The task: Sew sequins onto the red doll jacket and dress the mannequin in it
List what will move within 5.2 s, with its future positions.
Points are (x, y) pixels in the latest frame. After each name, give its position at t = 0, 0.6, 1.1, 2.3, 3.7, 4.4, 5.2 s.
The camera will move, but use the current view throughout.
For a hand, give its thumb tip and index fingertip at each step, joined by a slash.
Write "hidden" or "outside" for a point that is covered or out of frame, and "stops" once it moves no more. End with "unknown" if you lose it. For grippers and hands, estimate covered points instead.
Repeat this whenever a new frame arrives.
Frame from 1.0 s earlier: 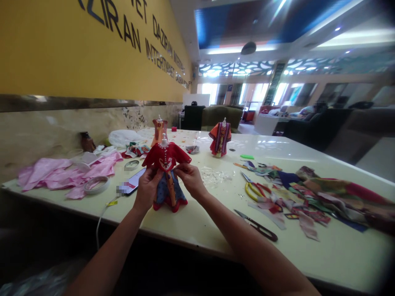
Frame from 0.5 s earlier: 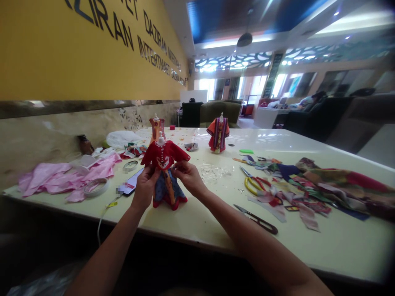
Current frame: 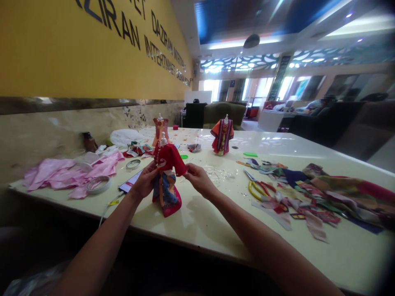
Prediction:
left hand: (161, 169)/(164, 160) (160, 168)/(166, 166) (164, 168)/(170, 167) (168, 168)/(167, 160) (167, 164)/(168, 156) (165, 163)/(167, 157) (167, 166)/(169, 161)
right hand: (181, 173)/(180, 171) (169, 168)/(167, 153) (163, 167)/(159, 156) (180, 169)/(176, 164) (181, 166)/(178, 165) (179, 163)/(179, 163) (178, 162)/(179, 162)

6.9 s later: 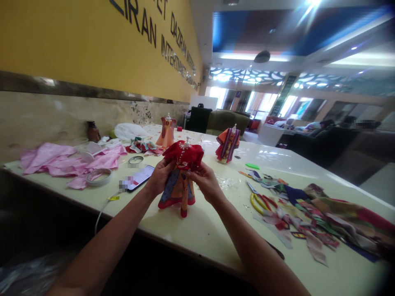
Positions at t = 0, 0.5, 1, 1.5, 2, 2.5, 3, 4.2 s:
left hand: (179, 161)/(179, 157) (179, 158)/(181, 154) (181, 156)/(181, 153) (179, 158)/(180, 159) (179, 167)/(180, 161) (179, 168)/(180, 162) (180, 168)/(181, 160) (181, 170)/(182, 162)

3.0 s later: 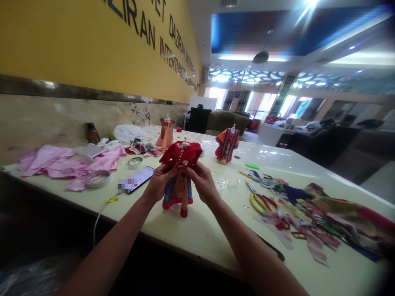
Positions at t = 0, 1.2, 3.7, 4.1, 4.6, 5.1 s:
right hand: (185, 168)/(183, 161) (187, 170)/(185, 163) (181, 147)/(186, 151) (184, 146)/(184, 151) (190, 172)/(191, 164) (190, 163)/(191, 169)

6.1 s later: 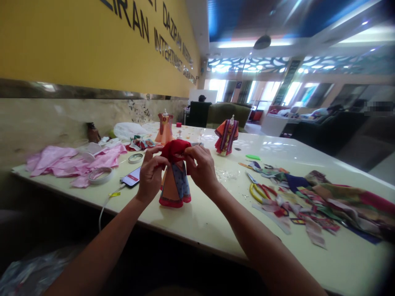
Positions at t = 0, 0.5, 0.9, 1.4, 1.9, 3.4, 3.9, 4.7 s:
left hand: (162, 163)/(169, 166) (175, 165)/(175, 162) (174, 165)/(177, 158) (174, 165)/(181, 160) (175, 165)/(180, 156) (178, 166)/(166, 147) stops
right hand: (186, 154)/(184, 157) (187, 156)/(182, 162) (189, 162)/(182, 158) (191, 162)/(183, 157) (184, 161)/(183, 162) (183, 164)/(183, 167) (188, 163)/(184, 166) (185, 171)/(184, 174)

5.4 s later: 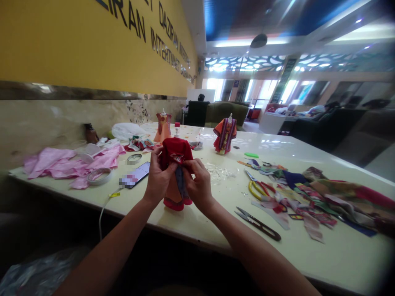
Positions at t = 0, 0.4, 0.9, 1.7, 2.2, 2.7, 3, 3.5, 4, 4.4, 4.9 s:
doll mannequin in red jacket and blue-orange skirt: (177, 173) (177, 173) (176, 172) (176, 173) (176, 173) (181, 175) (182, 174) (186, 173) (189, 174) (185, 166) (187, 166)
left hand: (178, 162)/(165, 148) (175, 162)/(168, 150) (173, 156)/(169, 149) (175, 158)/(165, 147) (176, 167)/(164, 150) (184, 169)/(169, 149) (177, 174)/(170, 155) (181, 169)/(181, 163) (187, 173)/(187, 161) (186, 166)/(185, 155) (185, 161)/(186, 153)
right hand: (185, 169)/(181, 166) (185, 169)/(180, 166) (186, 163)/(184, 162) (186, 156)/(184, 159) (184, 165)/(183, 165) (184, 166)/(186, 162) (190, 163)/(183, 160) (193, 165)/(186, 164) (196, 162)/(194, 159) (195, 162)/(205, 147) (192, 153)/(195, 146)

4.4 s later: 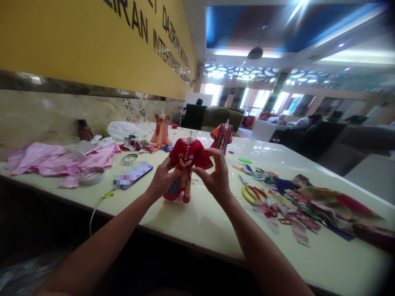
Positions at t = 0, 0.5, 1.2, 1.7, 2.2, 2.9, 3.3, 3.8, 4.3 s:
doll mannequin in red jacket and blue-orange skirt: (184, 169) (185, 168) (185, 165) (180, 161) (179, 163) (178, 165) (179, 166) stops
left hand: (184, 168)/(184, 158) (183, 164)/(185, 155) (185, 160)/(185, 152) (178, 156)/(177, 150) (175, 159)/(178, 151) (180, 167)/(179, 157) (178, 168)/(179, 160) (182, 171)/(181, 168) (178, 180)/(176, 167)
right hand: (194, 165)/(204, 151) (191, 156)/(195, 150) (201, 153)/(201, 150) (220, 162)/(219, 163) (211, 170)/(211, 170) (206, 175)/(205, 177) (201, 169)/(202, 166) (200, 159)/(197, 161) (201, 168)/(200, 167)

